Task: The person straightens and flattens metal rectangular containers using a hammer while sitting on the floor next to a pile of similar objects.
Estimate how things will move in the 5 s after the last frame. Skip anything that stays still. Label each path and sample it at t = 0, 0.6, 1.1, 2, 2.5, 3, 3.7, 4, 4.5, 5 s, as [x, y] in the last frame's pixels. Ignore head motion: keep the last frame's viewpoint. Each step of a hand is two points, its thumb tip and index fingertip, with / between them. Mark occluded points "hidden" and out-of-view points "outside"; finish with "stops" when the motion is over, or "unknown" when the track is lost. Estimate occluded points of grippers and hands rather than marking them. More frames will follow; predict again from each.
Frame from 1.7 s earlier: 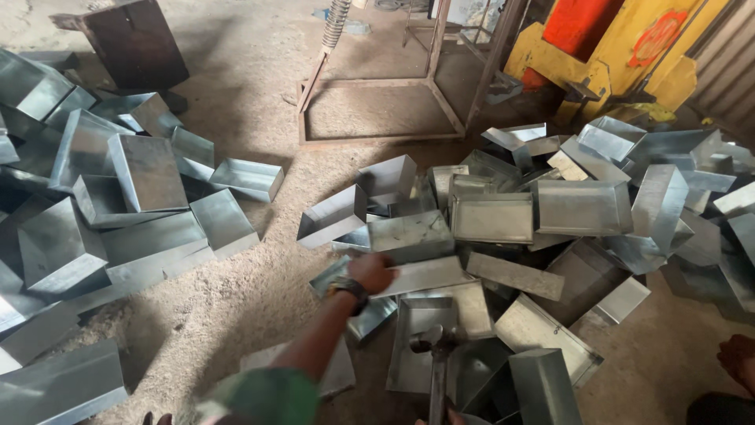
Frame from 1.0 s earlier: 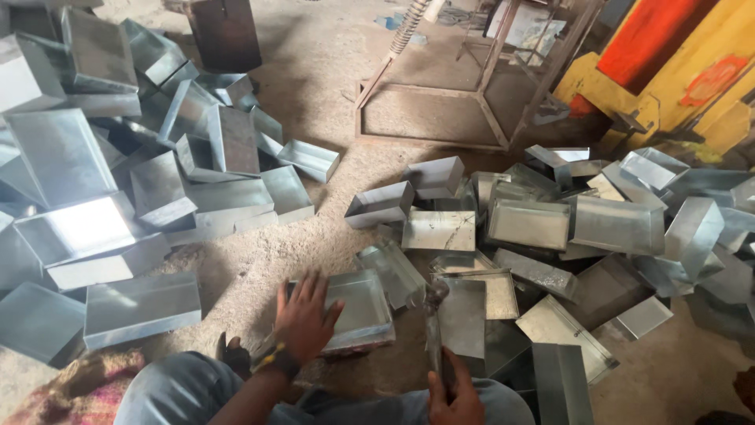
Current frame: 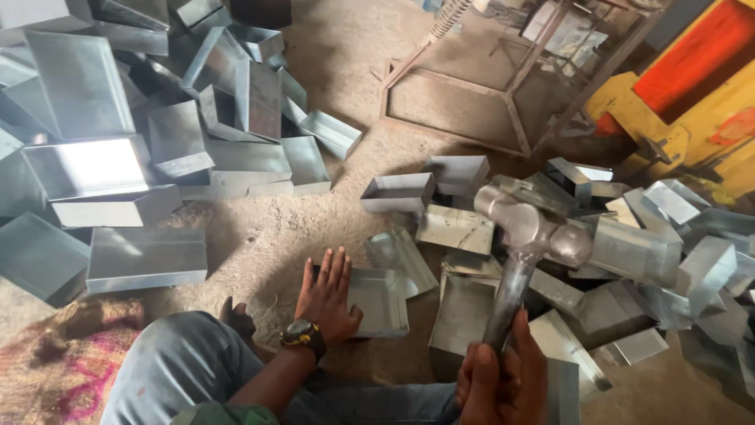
ball-peen hammer: [519, 269] [434, 302] [462, 309] [466, 302] [514, 292] [453, 324] [419, 308] [457, 292] [448, 313] [546, 289]
shiny rectangular metal tray: [360, 303] [364, 312] [365, 346] [354, 290] [368, 279] [361, 280] [366, 307] [368, 308] [368, 317] [357, 299]
left hand: [357, 309]/[344, 258] [357, 312]/[351, 261] [370, 307]/[361, 282] [392, 282]/[371, 247] [376, 275]/[361, 232] [368, 279]/[355, 237] [368, 302]/[361, 254] [367, 307]/[362, 257] [354, 278]/[355, 272] [365, 308]/[364, 278]
right hand: [484, 355]/[516, 320] [437, 347]/[448, 321] [455, 354]/[470, 335] [455, 347]/[469, 327] [476, 364]/[508, 337] [443, 380]/[458, 353] [421, 343]/[428, 327] [452, 351]/[465, 330] [448, 365]/[457, 348] [514, 368]/[544, 335]

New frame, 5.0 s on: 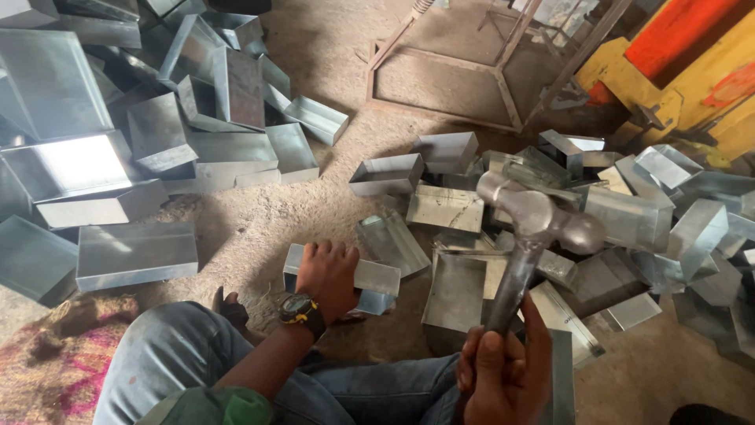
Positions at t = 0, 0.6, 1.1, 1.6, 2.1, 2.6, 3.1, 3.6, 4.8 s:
ball-peen hammer: [525, 257] [420, 297] [475, 290] [422, 298] [395, 289] [376, 300] [509, 231] [482, 234] [396, 296]
shiny rectangular metal tray: [344, 281] [346, 284] [348, 284] [346, 282] [354, 288] [366, 288] [344, 280] [353, 279] [329, 312]
left hand: [353, 289]/[350, 260] [351, 280]/[349, 261] [301, 296]/[277, 265] [298, 292]/[293, 273] [312, 309]/[302, 291] [318, 310]/[307, 290] [334, 259]/[334, 236] [335, 259]/[333, 239] [303, 299]/[299, 305]
right hand: [495, 335]/[524, 302] [424, 349]/[434, 317] [468, 358]/[488, 328] [428, 350]/[437, 321] [400, 356]/[417, 319] [380, 362]/[398, 331] [492, 339]/[525, 296] [471, 314]/[492, 276] [402, 342]/[413, 312]

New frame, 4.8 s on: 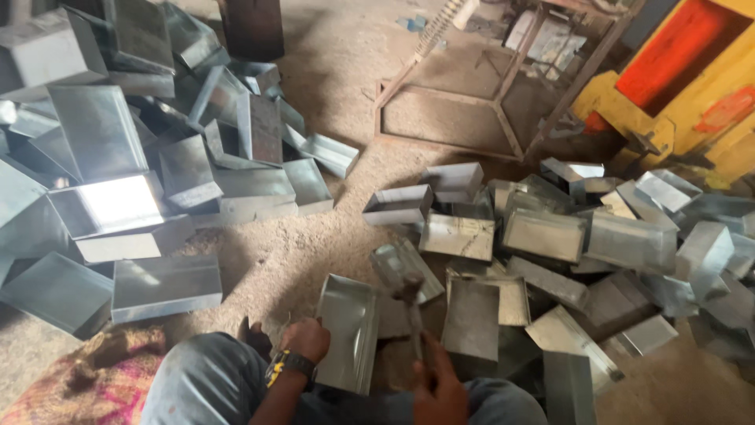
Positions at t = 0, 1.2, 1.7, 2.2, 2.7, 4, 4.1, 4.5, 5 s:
ball-peen hammer: [413, 316] [437, 309] [445, 308] [462, 313] [470, 328] [514, 329] [513, 327] [493, 293] [447, 299]
shiny rectangular metal tray: [347, 334] [357, 302] [366, 303] [353, 290] outside hidden hidden hidden hidden
shiny rectangular metal tray: [472, 321] [472, 321] [472, 321] [472, 321] [472, 321] [390, 301] [384, 300] [378, 303] [375, 302]
left hand: [321, 322]/[317, 328] [351, 296]/[353, 277] [336, 300]/[335, 265] [301, 302]/[293, 297] [127, 48]/[187, 88] [443, 328]/[440, 321] [452, 317]/[433, 312] [391, 303]/[370, 260] [385, 310]/[368, 256]
right hand: [420, 362]/[430, 332] [446, 360]/[456, 328] [451, 357]/[458, 332] [459, 343]/[466, 329] [463, 352]/[472, 336] [493, 372]/[524, 357] [491, 368]/[518, 354] [480, 358]/[504, 331] [443, 346]/[454, 322]

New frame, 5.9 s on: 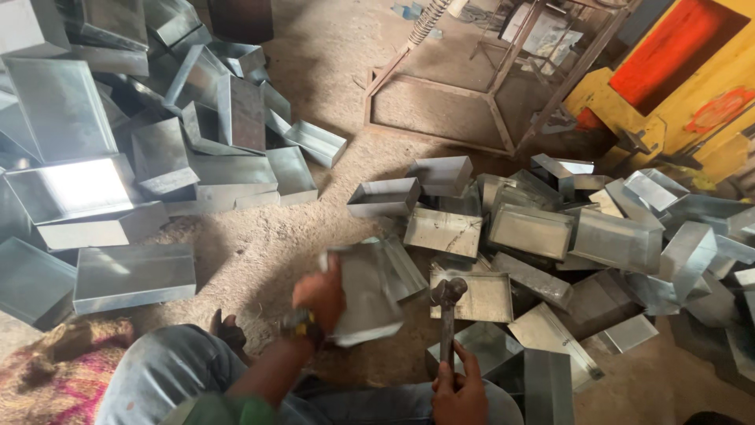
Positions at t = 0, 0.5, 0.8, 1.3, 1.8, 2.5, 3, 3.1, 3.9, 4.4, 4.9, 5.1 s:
ball-peen hammer: [447, 319] [462, 290] [426, 306] [442, 295] [478, 267] [447, 303] [427, 301] [424, 302] [428, 269] [333, 307] [384, 300] [371, 307]
shiny rectangular metal tray: [361, 293] [348, 279] [351, 274] [349, 278] [352, 294] [350, 300] [344, 294] [343, 291] [378, 301] [387, 303] stops
left hand: [337, 290]/[333, 268] [379, 290]/[353, 242] [379, 287]/[354, 236] [380, 290]/[354, 238] [381, 309]/[358, 253] [346, 279]/[349, 271] [353, 303]/[353, 269] [353, 303]/[353, 270] [328, 314]/[319, 286] [331, 314]/[329, 298] [328, 310]/[326, 293] [333, 313]/[327, 292]
right hand: [443, 363]/[454, 345] [452, 358]/[469, 335] [422, 338]/[434, 315] [428, 346]/[452, 318] [453, 333]/[479, 301] [444, 343]/[458, 325] [429, 340]/[441, 318] [428, 352]/[435, 332] [413, 359]/[442, 324] [367, 368]/[374, 322] [401, 353]/[406, 316] [389, 356]/[394, 322]

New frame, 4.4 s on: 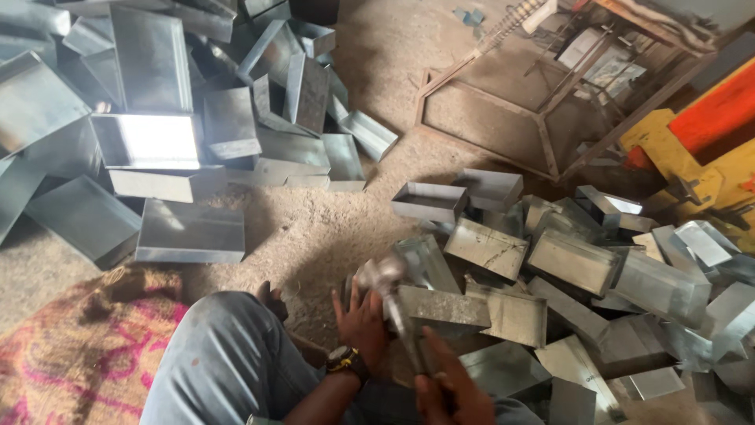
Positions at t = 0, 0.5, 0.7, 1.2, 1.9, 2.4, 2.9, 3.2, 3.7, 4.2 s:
ball-peen hammer: [396, 309] [446, 312] [433, 316] [429, 309] [431, 311] [506, 334] [484, 329] [717, 362] [500, 328] [483, 335]
shiny rectangular metal tray: [439, 314] [435, 318] [440, 316] [436, 313] [427, 310] [418, 286] [399, 306] [396, 305] stops
left hand: [381, 314]/[380, 297] [379, 310]/[379, 292] [382, 314]/[380, 291] [373, 308]/[374, 286] [367, 309]/[368, 281] [395, 267]/[385, 236] [433, 325]/[428, 288] [418, 321]/[411, 292] [415, 312]/[409, 290] [412, 310]/[410, 288]
right hand: [426, 378]/[436, 332] [458, 369]/[466, 332] [445, 370]/[456, 336] [435, 381]/[445, 344] [431, 377]/[442, 339] [490, 387]/[514, 366] [482, 391]/[498, 366] [641, 422]/[654, 393] [497, 395]/[503, 368] [477, 372]/[492, 339]

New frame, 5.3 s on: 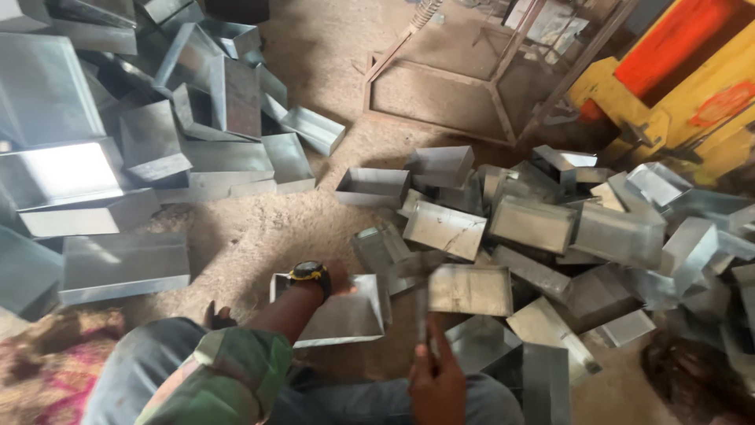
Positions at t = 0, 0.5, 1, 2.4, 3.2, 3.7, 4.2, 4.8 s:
ball-peen hammer: [421, 301] [462, 275] [433, 305] [443, 321] [390, 350] [396, 357] [411, 339] [547, 303]
shiny rectangular metal tray: [330, 308] [339, 289] [342, 288] outside [311, 55] stops
dull grey rectangular metal tray: [373, 187] [373, 187] [373, 187] [373, 187] [393, 159] [401, 213] [370, 287] [368, 275]
left hand: [355, 287]/[340, 281] [360, 299]/[357, 261] [358, 293]/[359, 257] [281, 247]/[277, 245] [387, 208]/[393, 164] [383, 218]/[389, 214] [389, 303]/[384, 282] [370, 273]/[349, 230]
right hand: [413, 350]/[424, 320] [458, 350]/[477, 316] [432, 357]/[442, 330] [437, 362]/[448, 338] [387, 378]/[399, 365] [380, 384]/[392, 372] [407, 367]/[415, 352] [502, 378]/[547, 349]

